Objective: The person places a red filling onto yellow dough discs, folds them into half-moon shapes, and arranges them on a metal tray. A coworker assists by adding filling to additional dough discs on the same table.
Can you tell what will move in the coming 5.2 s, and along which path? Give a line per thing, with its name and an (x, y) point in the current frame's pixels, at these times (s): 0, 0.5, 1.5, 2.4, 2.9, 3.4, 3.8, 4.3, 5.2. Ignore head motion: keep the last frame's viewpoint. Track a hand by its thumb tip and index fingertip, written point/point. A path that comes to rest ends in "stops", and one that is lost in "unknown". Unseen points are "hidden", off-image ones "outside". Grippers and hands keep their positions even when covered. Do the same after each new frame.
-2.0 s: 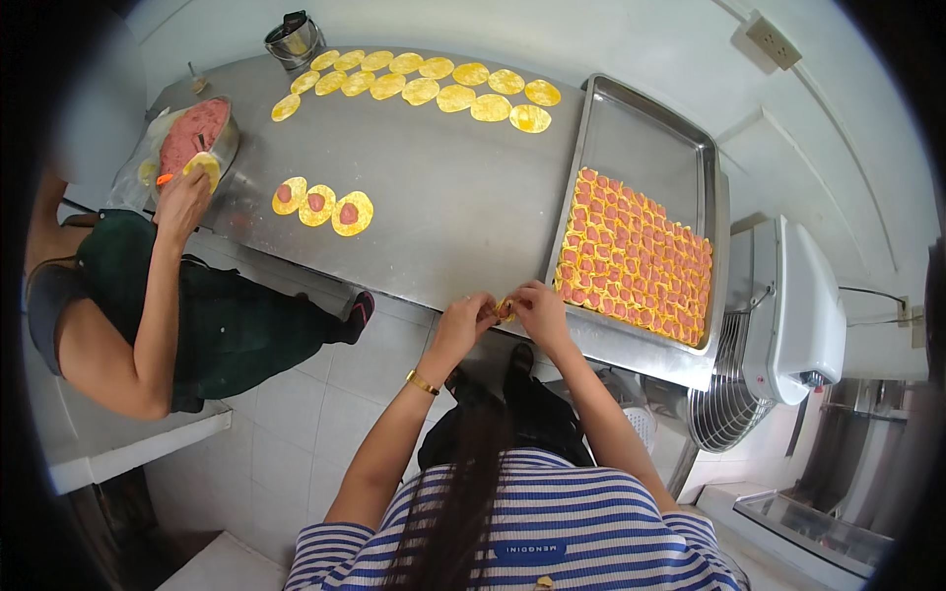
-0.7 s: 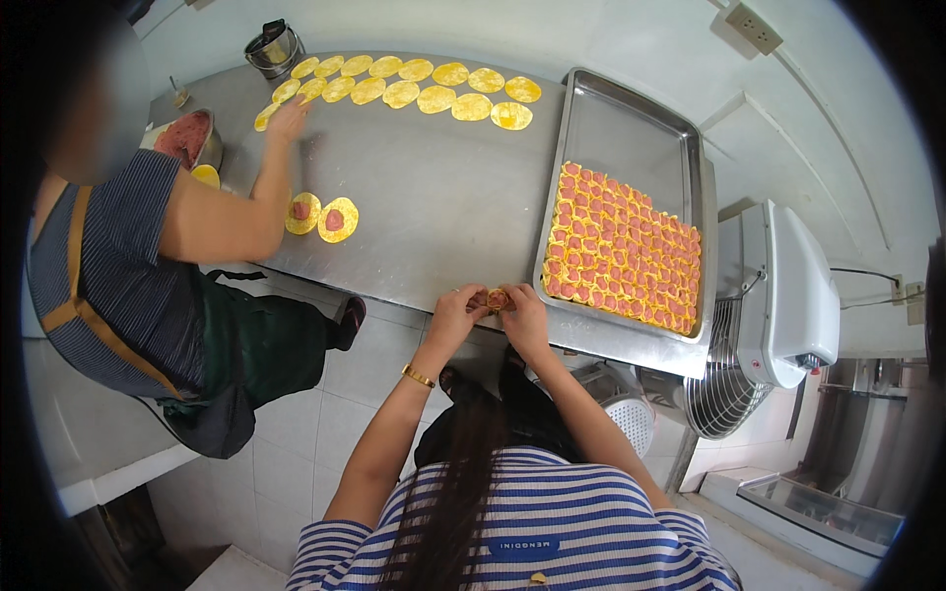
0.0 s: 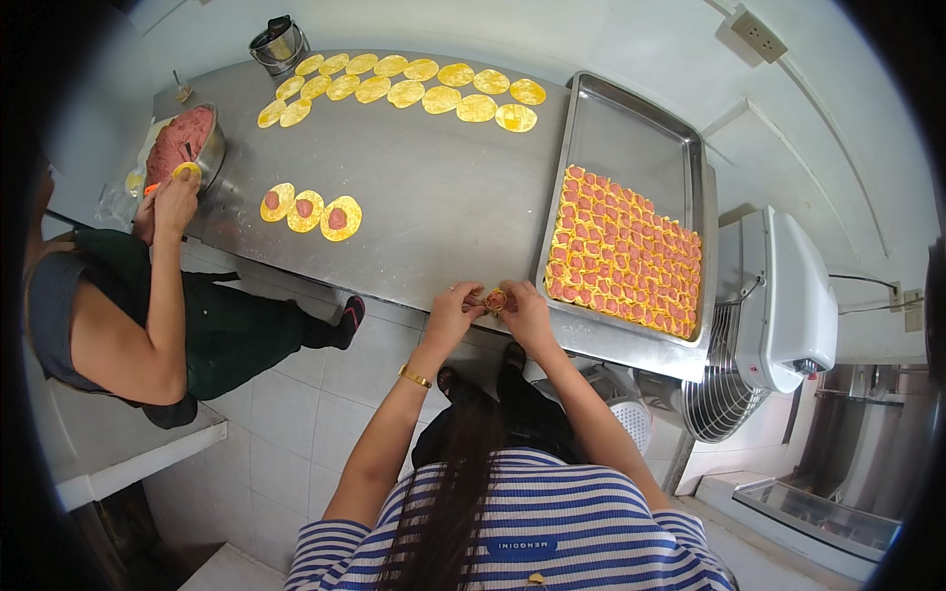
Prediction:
right hand: (504, 307)/(501, 286) (495, 295)/(492, 278) (492, 298)/(482, 280) (498, 299)/(494, 281) (494, 300)/(494, 279) (493, 293)/(498, 284) (504, 294)/(506, 280) (500, 301)/(494, 286) (502, 302)/(498, 279)

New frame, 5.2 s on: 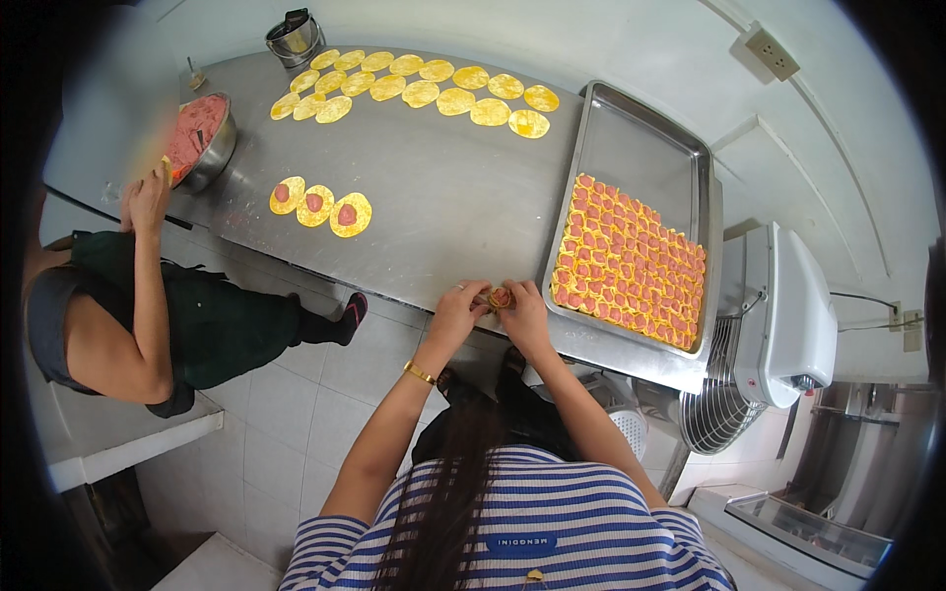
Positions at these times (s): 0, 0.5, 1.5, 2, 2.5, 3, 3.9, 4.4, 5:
yellow dough wrapper with red filling: (500, 297) (493, 301) (643, 225) (646, 225) (649, 227) (647, 225) (642, 225) hidden hidden
yellow dough wrapper with red filling: (350, 214) (350, 214) (343, 238) (346, 234) (340, 237) (340, 237) (346, 234) (351, 232) (464, 262)
left hand: (484, 305)/(486, 288) (401, 274)/(398, 267) (333, 256)/(324, 263) (336, 257)/(328, 264) (329, 259)/(325, 266) (330, 258)/(324, 266) (332, 251)/(327, 262) (333, 247)/(331, 251) (427, 260)/(437, 249)
right hand: (507, 305)/(504, 283) (496, 301)/(492, 288) (644, 227)/(643, 219) (651, 233)/(645, 221) (656, 232)/(645, 223) (655, 223)/(643, 222) (649, 224)/(642, 226) (643, 222)/(637, 220) (549, 277)/(539, 271)

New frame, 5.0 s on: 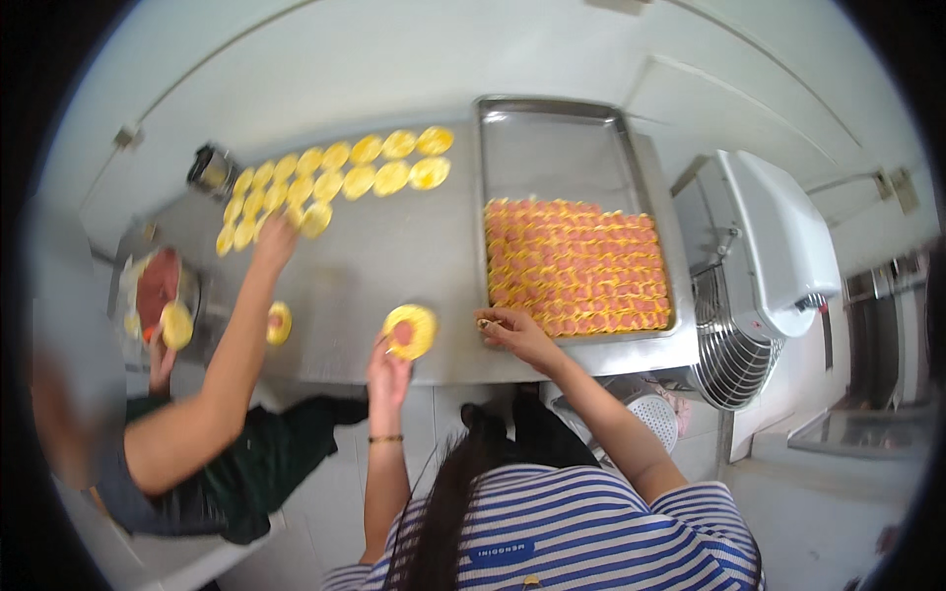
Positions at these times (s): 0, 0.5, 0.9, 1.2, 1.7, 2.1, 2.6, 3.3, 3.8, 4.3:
yellow dough wrapper with red filling: (408, 331) (449, 356) (450, 356) (452, 352) (436, 347) (442, 353) (452, 360) (459, 363) stops
left hand: (382, 338)/(389, 324) (428, 363)/(434, 348) (435, 361)/(436, 343) (435, 356)/(439, 348) (428, 360)/(426, 358) (433, 369)/(429, 356) (449, 372)/(439, 360) (458, 372)/(445, 363) stops
right hand: (489, 316)/(481, 312) (468, 351)/(462, 347) (466, 362)/(459, 345) (466, 353)/(463, 344) (451, 358)/(446, 340) (455, 358)/(445, 339) (465, 356)/(453, 346) stops

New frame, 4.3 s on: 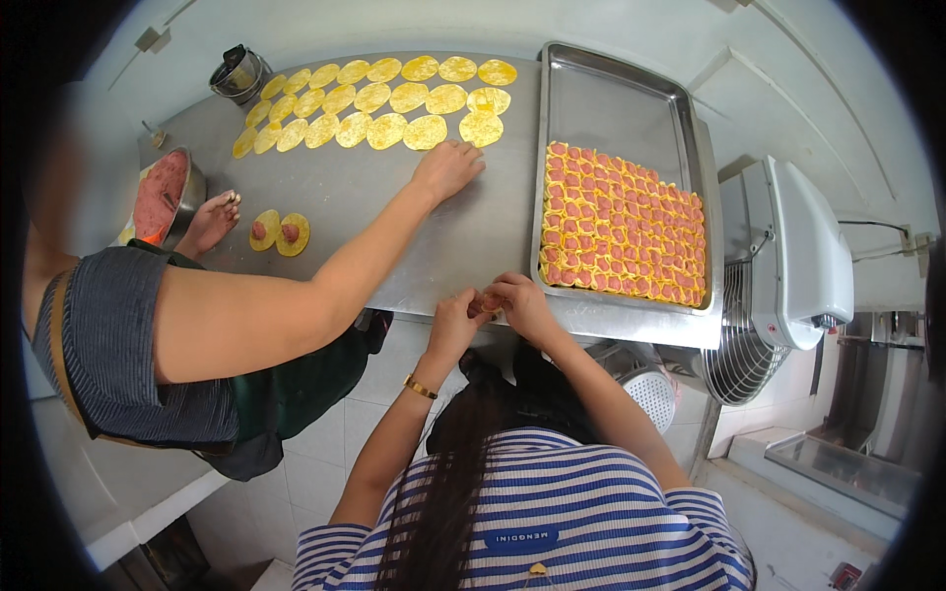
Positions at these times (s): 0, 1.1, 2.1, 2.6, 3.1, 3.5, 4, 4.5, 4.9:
yellow dough wrapper with red filling: (489, 306) (493, 295) (493, 308) (678, 178) (651, 182) stops
yellow dough wrapper with red filling: (293, 233) (293, 233) (288, 236) (314, 240) (410, 231) (412, 229) (405, 234) (403, 236) (397, 238)
left hand: (488, 314)/(482, 299) (487, 304)/(483, 287) (293, 256)/(290, 262) (303, 259)/(306, 268) (374, 271)/(368, 277) (375, 270)/(368, 275) (370, 272)/(366, 278) (362, 271)/(359, 275) (351, 269)/(356, 264)
right hand: (501, 302)/(489, 287) (504, 301)/(495, 283) (504, 312)/(491, 296) (669, 189)/(672, 172) (650, 186)/(644, 178) (651, 187)/(639, 179) (652, 182)/(641, 180) (652, 184)/(641, 182) (660, 183)/(649, 184)

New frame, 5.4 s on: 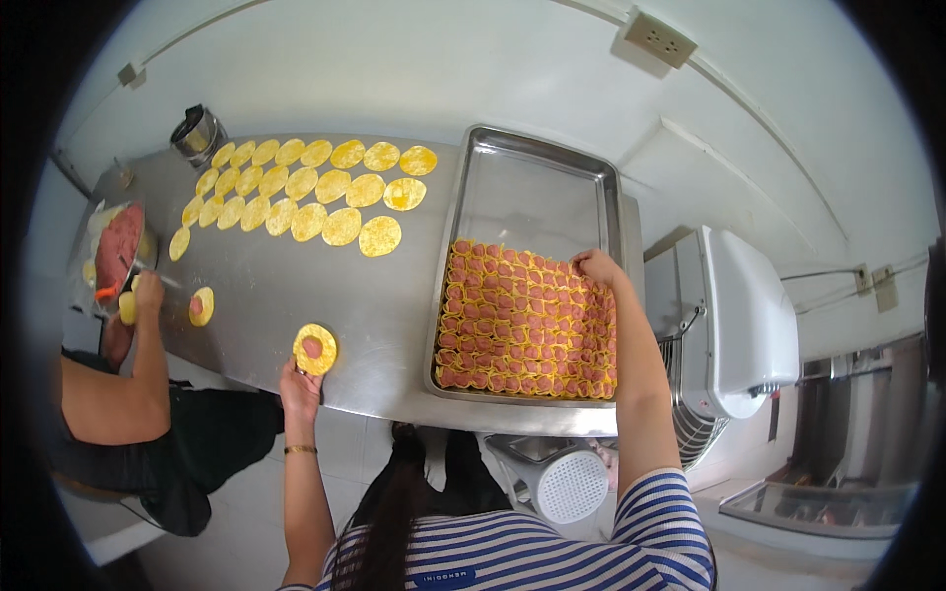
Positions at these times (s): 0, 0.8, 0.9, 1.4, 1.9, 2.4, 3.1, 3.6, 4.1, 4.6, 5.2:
yellow dough wrapper with red filling: (576, 266) (568, 268) (568, 268) (551, 265) (578, 270) (578, 270) hidden hidden hidden hidden hidden
yellow dough wrapper with red filling: (315, 349) (352, 372) (350, 379) (345, 389) (374, 373) (368, 385) (391, 373) (378, 371) (379, 382) (388, 390) (394, 394)
left hand: (289, 355)/(303, 345) (327, 374)/(342, 365) (325, 383)/(338, 372) (323, 395)/(335, 383) (352, 374)/(365, 361) (348, 382)/(355, 373) (376, 379)/(383, 360) (369, 375)/(369, 370) (367, 388)/(367, 381) (382, 397)/(380, 381) (389, 400)/(386, 385)
right hand: (582, 264)/(573, 263) (581, 255)/(565, 244) (568, 256)/(551, 246) (562, 265)/(542, 260) (467, 334)/(456, 318) (390, 382)/(386, 380) (406, 384)/(405, 368) (388, 383)/(392, 370) (389, 393)/(390, 376) (403, 395)/(396, 378) (409, 402)/(403, 383)

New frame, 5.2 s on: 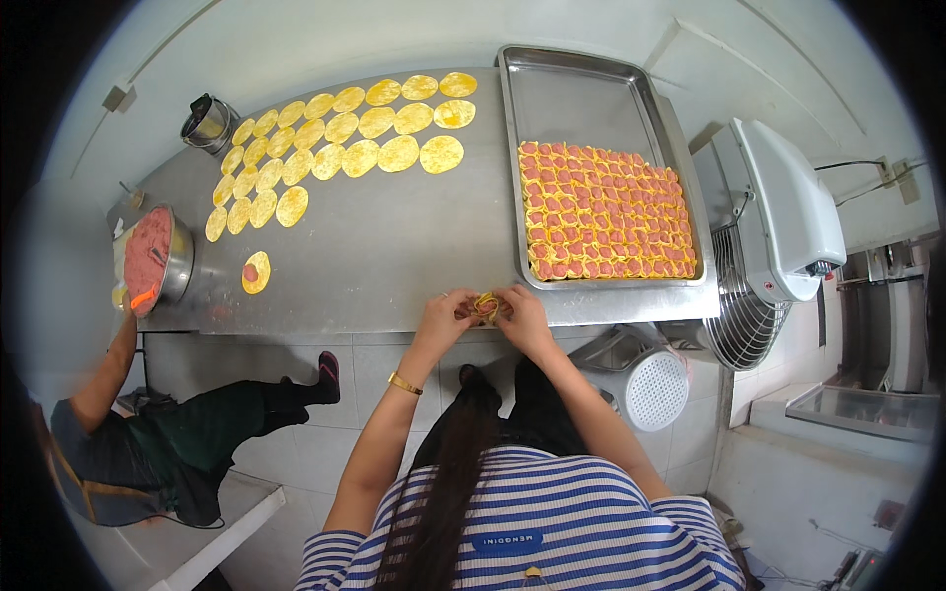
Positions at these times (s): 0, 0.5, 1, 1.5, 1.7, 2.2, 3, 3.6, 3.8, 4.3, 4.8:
yellow dough wrapper with red filling: (485, 307) (479, 299) (480, 300) (483, 301) (488, 299) (489, 296) (490, 305) (631, 246) (681, 186) (627, 158) (629, 168)
yellow dough wrapper with red filling: (256, 272) (256, 272) (256, 272) (256, 272) (256, 272) (256, 272) (256, 272) (254, 278) (257, 291) (371, 315) (412, 283)
left hand: (480, 314)/(474, 300) (482, 307)/(470, 296) (479, 313)/(471, 299) (477, 310)/(472, 292) (480, 315)/(475, 298) (478, 307)/(474, 292) (308, 295)/(309, 294) (252, 292)/(254, 299) (245, 302)/(250, 298) (346, 336)/(351, 321) (384, 311)/(389, 297)
right hand: (501, 313)/(492, 294) (496, 301)/(486, 288) (494, 300)/(480, 287) (502, 303)/(489, 284) (502, 303)/(490, 280) (502, 302)/(494, 281) (498, 307)/(489, 294) (626, 262)/(630, 233) (675, 199)/(677, 178) (629, 162)/(627, 154) (632, 171)/(624, 161)

